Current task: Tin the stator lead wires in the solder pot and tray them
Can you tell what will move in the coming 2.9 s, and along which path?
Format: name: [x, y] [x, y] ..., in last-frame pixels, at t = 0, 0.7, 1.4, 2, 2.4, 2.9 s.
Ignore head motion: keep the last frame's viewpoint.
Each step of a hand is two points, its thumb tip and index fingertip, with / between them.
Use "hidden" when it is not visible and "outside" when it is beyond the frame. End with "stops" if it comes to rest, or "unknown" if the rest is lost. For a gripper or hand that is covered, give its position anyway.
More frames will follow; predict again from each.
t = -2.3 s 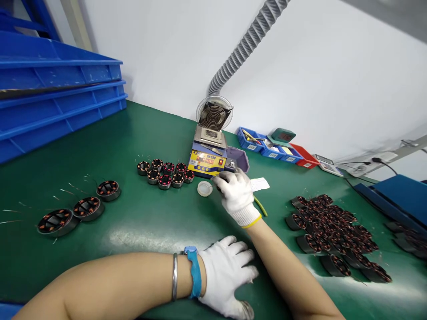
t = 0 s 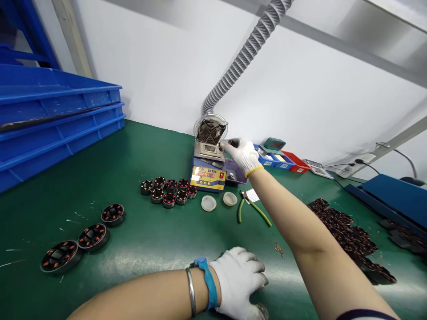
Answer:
black stator with copper windings: [233, 143] [208, 227] [183, 215] [153, 223] [128, 230] [90, 241]
left hand: outside/[242, 284] [243, 291]/[223, 280] [161, 233]/[160, 218] [113, 224]/[91, 211] [115, 222]/[88, 204] [114, 199]/[84, 215]
right hand: [201, 143]/[207, 146] [190, 239]/[188, 215] [187, 242]/[184, 225] stops

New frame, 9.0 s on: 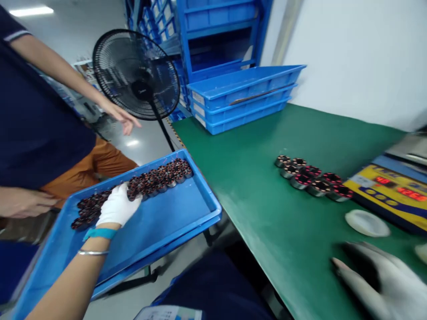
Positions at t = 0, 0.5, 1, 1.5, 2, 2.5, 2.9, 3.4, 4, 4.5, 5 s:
left hand: [124, 193]/[112, 182] outside/[345, 297] outside outside outside [343, 213]/[372, 261] [323, 187]/[373, 261] [367, 232]/[370, 297] [403, 270]/[387, 279] [423, 292]/[388, 272] [355, 270]/[397, 257]
right hand: [315, 255]/[320, 244] outside unknown

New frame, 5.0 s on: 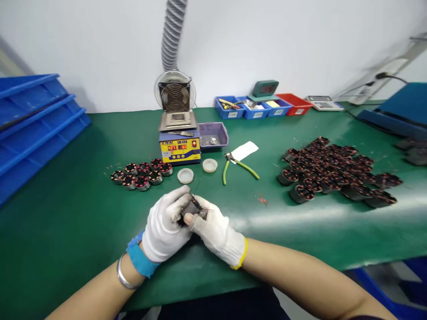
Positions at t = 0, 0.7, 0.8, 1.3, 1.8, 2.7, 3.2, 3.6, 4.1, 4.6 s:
black stator with copper windings: [191, 211] [193, 212] [194, 210] [197, 206] [194, 205] [189, 208] [184, 209] [181, 210] [197, 173] [189, 165]
left hand: [174, 213]/[170, 195] [151, 209]/[138, 227] [144, 198]/[141, 212] [120, 188]/[124, 203] [152, 199]/[147, 197] [161, 197]/[158, 201] [167, 200]/[163, 206] [160, 196]/[160, 201] [177, 216]/[175, 213] [182, 220]/[181, 214]
right hand: [164, 215]/[159, 201] [179, 215]/[165, 193] [180, 215]/[166, 193] [181, 213]/[171, 191] [180, 215]/[173, 189] [179, 220]/[172, 196] [179, 221]/[172, 196] [180, 222]/[173, 198] [182, 187]/[182, 174] [177, 177]/[179, 163]

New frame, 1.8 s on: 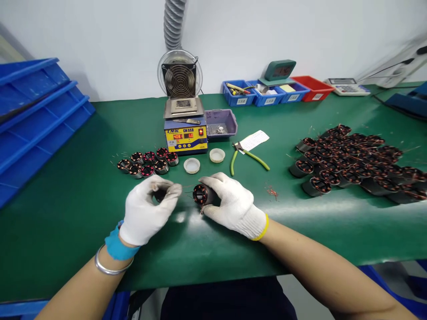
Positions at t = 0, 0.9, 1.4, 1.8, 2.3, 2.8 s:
black stator with copper windings: [203, 195] [203, 197] [201, 197] [201, 197] [213, 161] [207, 152]
left hand: [158, 188]/[153, 186] [168, 186]/[165, 190] [173, 189]/[170, 195] [167, 186]/[166, 190] [184, 205]/[181, 203] [189, 210]/[188, 204]
right hand: [186, 204]/[179, 179] [186, 210]/[178, 186] [186, 211]/[179, 186] [186, 211]/[180, 188] [188, 176]/[189, 163] [184, 167]/[185, 152]

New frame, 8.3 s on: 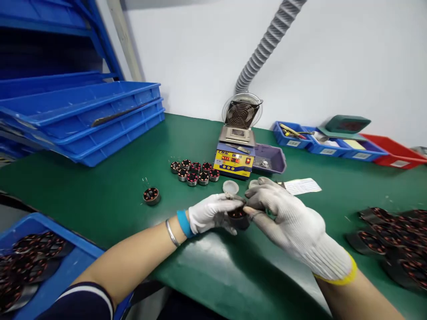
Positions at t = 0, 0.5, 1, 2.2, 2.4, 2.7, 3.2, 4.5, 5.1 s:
black stator with copper windings: [238, 216] [233, 204] [251, 200] [260, 192] [257, 195] [252, 195] [259, 189] [257, 116] [271, 111]
left hand: [224, 204]/[226, 205] [223, 195]/[210, 186] [198, 175]/[193, 191] [217, 195]/[208, 204] [230, 243]/[222, 236] [231, 240]/[224, 234] [233, 245]/[224, 235] [236, 239]/[227, 237] [235, 236]/[229, 232]
right hand: [228, 208]/[229, 213] [214, 207]/[212, 182] [224, 198]/[231, 186] [234, 195]/[237, 176] [231, 199]/[230, 181] [226, 201]/[225, 183] [230, 193]/[235, 176] [234, 127]/[230, 121] [230, 114]/[236, 122]

